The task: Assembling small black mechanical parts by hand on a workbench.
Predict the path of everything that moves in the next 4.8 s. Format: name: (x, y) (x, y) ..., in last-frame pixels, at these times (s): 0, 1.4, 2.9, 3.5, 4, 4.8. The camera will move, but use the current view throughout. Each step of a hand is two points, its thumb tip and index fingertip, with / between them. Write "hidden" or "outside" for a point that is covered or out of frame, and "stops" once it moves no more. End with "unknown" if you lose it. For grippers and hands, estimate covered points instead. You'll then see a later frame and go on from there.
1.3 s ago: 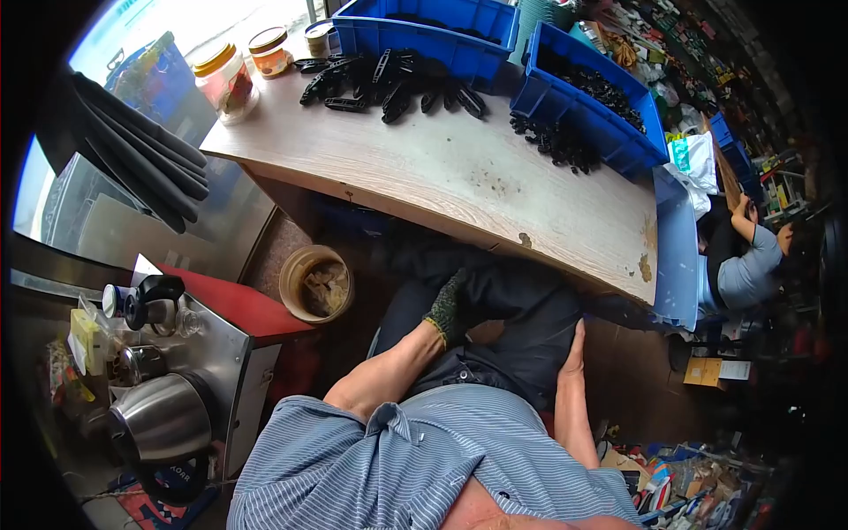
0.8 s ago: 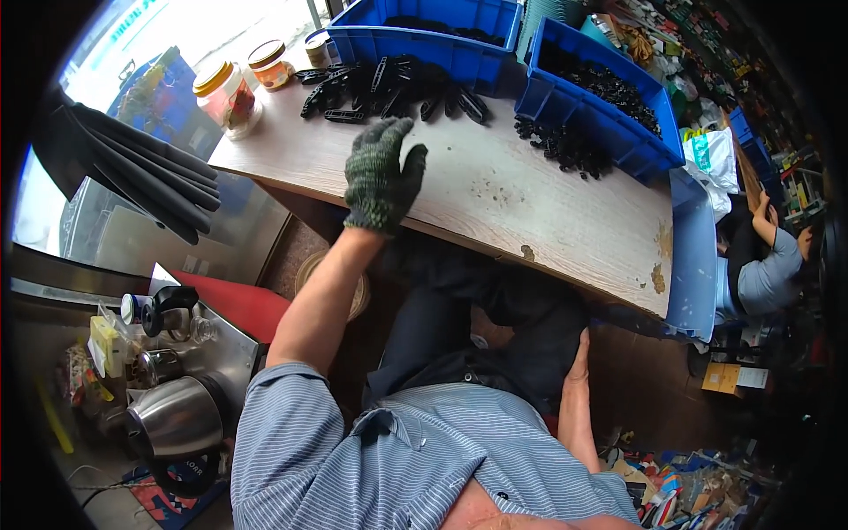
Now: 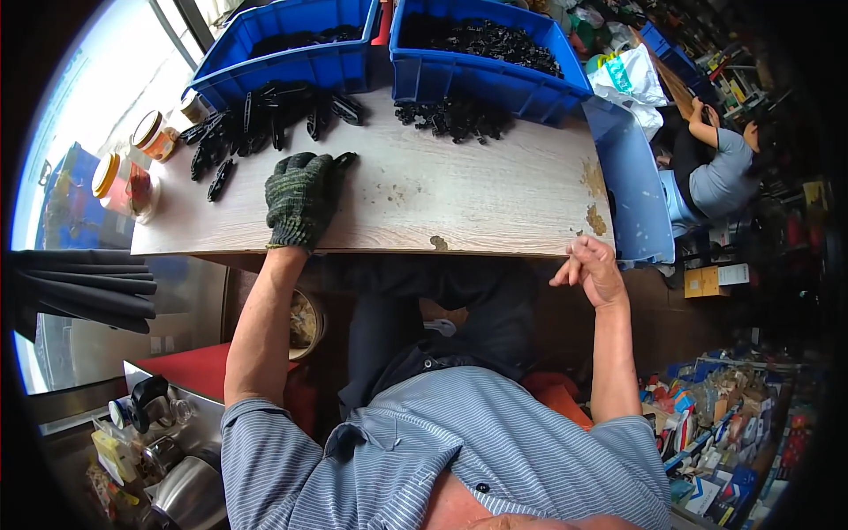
black oblong plastic housing: (341, 163) (361, 163) hidden (435, 181) (439, 189) (441, 190)
small black spring clip: hidden (499, 139) (461, 178) (447, 175) hidden hidden
left hand: (341, 167)/(329, 168) (341, 170)/(336, 155) (400, 162)/(381, 145) (429, 192)/(429, 177) (433, 184)/(435, 181) (434, 187)/(431, 185)
right hand: (577, 245)/(569, 252) (498, 139)/(499, 146) (469, 175)/(470, 177) (454, 168)/(450, 166) (446, 175)/(447, 176) (447, 175)/(452, 195)

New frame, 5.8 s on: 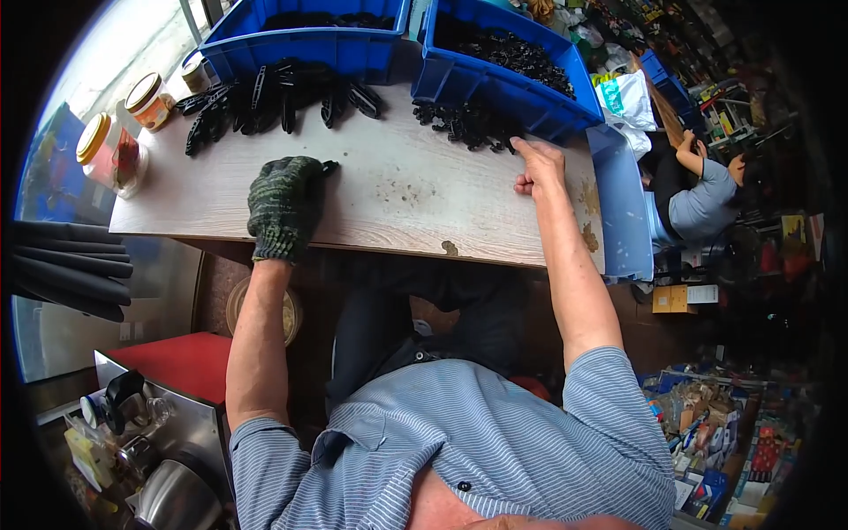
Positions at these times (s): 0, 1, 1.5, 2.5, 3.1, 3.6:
small black spring clip: hidden hidden (498, 150) (520, 170) (485, 193) (466, 191)
left hand: (323, 171)/(317, 169) (333, 172)/(326, 158) (328, 175)/(324, 156) (356, 189)/(355, 171) (474, 189)/(473, 174) (440, 182)/(432, 171)
right hand: (512, 138)/(518, 146) (504, 134)/(507, 143) (501, 145)/(504, 148) (529, 167)/(523, 175) (492, 181)/(487, 196) (475, 194)/(473, 193)

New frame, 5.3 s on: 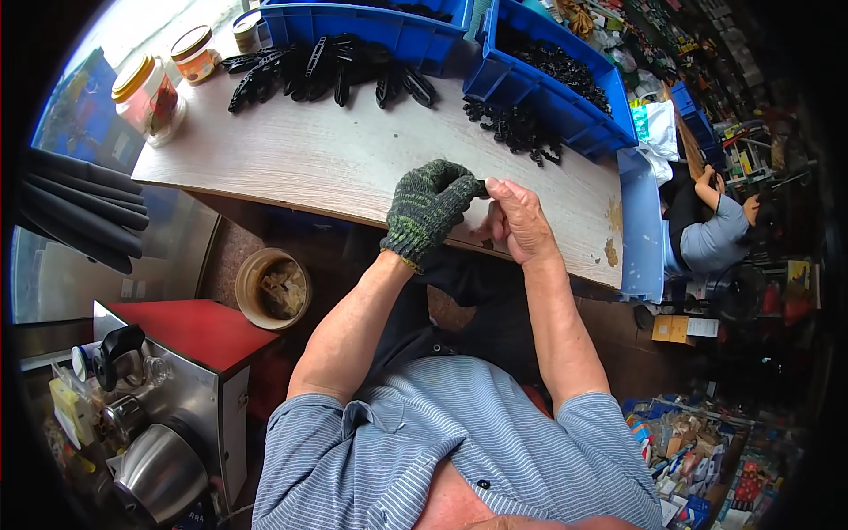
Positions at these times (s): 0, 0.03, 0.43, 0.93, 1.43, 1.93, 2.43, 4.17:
black oblong plastic housing: (477, 188) (477, 189) (483, 195) (603, 177) hidden hidden hidden hidden
black oblong plastic housing: (419, 87) (419, 87) (419, 87) (419, 87) (419, 87) (419, 87) (419, 87) (438, 127)
small black spring clip: hidden hidden hidden hidden (536, 156) (523, 168) (485, 180) (491, 180)
left hand: (476, 182)/(471, 183) (475, 182)/(470, 184) (479, 191)/(477, 188) (475, 210)/(476, 191) (478, 213)/(481, 195) (481, 186)/(475, 175) (474, 167)/(475, 163) (424, 152)/(442, 135)
right hand: (493, 181)/(489, 196) (490, 183)/(487, 200) (494, 187)/(500, 211) (612, 182)/(600, 190) (535, 159)/(540, 164) (524, 176)/(529, 181) (485, 191)/(489, 182) (505, 183)/(501, 184)

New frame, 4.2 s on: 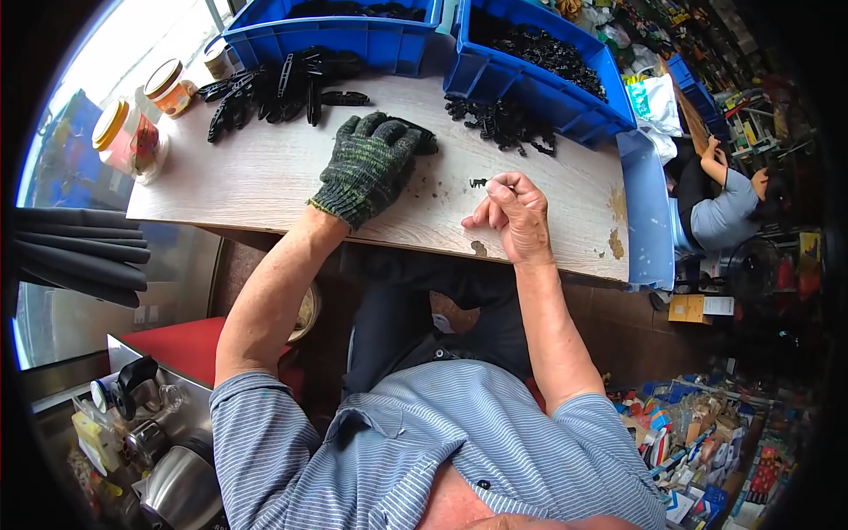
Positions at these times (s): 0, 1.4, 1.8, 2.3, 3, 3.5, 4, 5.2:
black oblong plastic housing: hidden (476, 189) (476, 191) (478, 183) (472, 189) (591, 177) hidden hidden
black oblong plastic housing: (417, 132) (412, 112) (412, 112) (412, 112) (412, 112) (425, 111) (436, 119) (429, 134)
left hand: (406, 160)/(422, 140) (474, 199)/(474, 184) (474, 196)/(472, 179) (472, 180)/(468, 179) (468, 185)/(467, 179) (418, 126)/(419, 108) (423, 128)/(429, 114) (490, 164)/(477, 144)
right hand: (493, 185)/(490, 186) (495, 188)/(495, 183) (490, 185)/(491, 181) (486, 183)/(485, 179) (479, 180)/(486, 204) (604, 184)/(589, 199) (552, 164)/(554, 171) (512, 181)/(517, 185)

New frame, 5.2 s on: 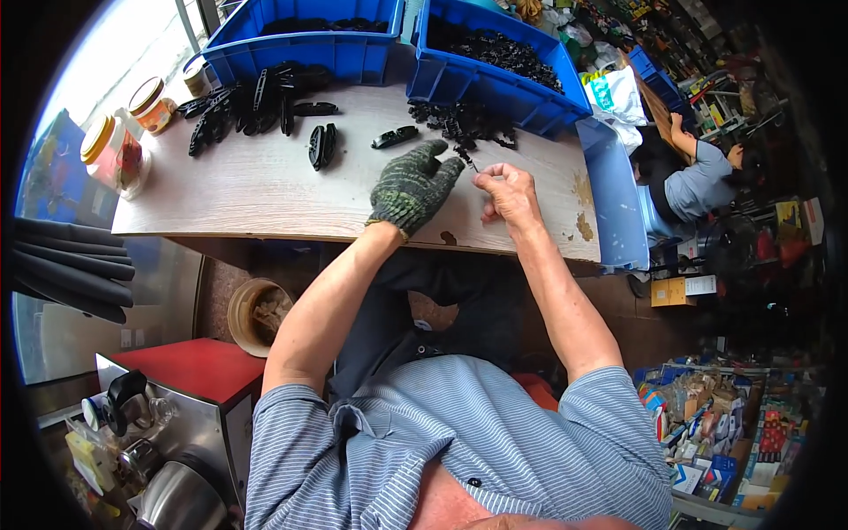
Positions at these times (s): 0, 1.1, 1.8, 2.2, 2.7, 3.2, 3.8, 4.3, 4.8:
black oblong plastic housing: (395, 136) (395, 136) (402, 134) (430, 156) (461, 182) (463, 175) (463, 187) (474, 190) (594, 197)
small black spring clip: (469, 162) (463, 174) (459, 168) (468, 164) (470, 180) hidden hidden hidden hidden
small black spring clip: (461, 151) hidden (447, 173) (452, 171) stops
left hand: (452, 160)/(439, 144) (446, 155)/(446, 145) (391, 137)/(383, 122) (422, 165)/(422, 147) (463, 185)/(465, 177) (457, 170)/(454, 174) (457, 180)/(455, 182) (446, 177)/(445, 172) (446, 172)/(439, 166)
right hand: (475, 176)/(481, 180) (473, 173)/(478, 167) (470, 172)/(471, 167) (480, 170)/(481, 164) (477, 177)/(478, 172) (474, 167)/(474, 180) (477, 181)/(472, 199) (499, 181)/(497, 207) (605, 192)/(592, 205)

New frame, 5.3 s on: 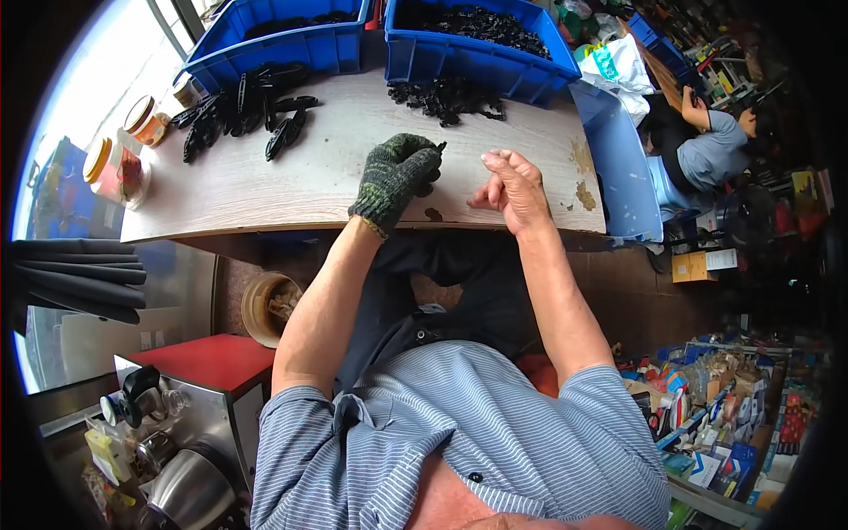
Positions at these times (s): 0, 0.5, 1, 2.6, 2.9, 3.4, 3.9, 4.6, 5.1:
black oblong plastic housing: (278, 139) (278, 139) (278, 139) (278, 139) (278, 139) (278, 139) (278, 139) (271, 145) (356, 146)
black oblong plastic housing: (294, 127) (294, 127) (294, 127) (429, 174) (423, 176) (423, 176) (425, 183) (584, 143) hidden
small black spring clip: (441, 146) (448, 156) (454, 175) (447, 167) hidden hidden hidden hidden hidden
left hand: (435, 150)/(434, 150) (439, 158)/(438, 155) (412, 158)/(403, 144) (436, 183)/(434, 166) (438, 180)/(434, 168) (425, 165)/(424, 169) (428, 173)/(427, 173) (305, 133)/(293, 145) (357, 154)/(365, 142)
right hand: (488, 156)/(488, 158) (455, 158)/(452, 160) (459, 165)/(461, 168) (458, 161)/(455, 157) (448, 165)/(447, 163) (444, 160)/(446, 173) (440, 167)/(445, 187) (551, 139)/(549, 150) (463, 125)/(471, 121)

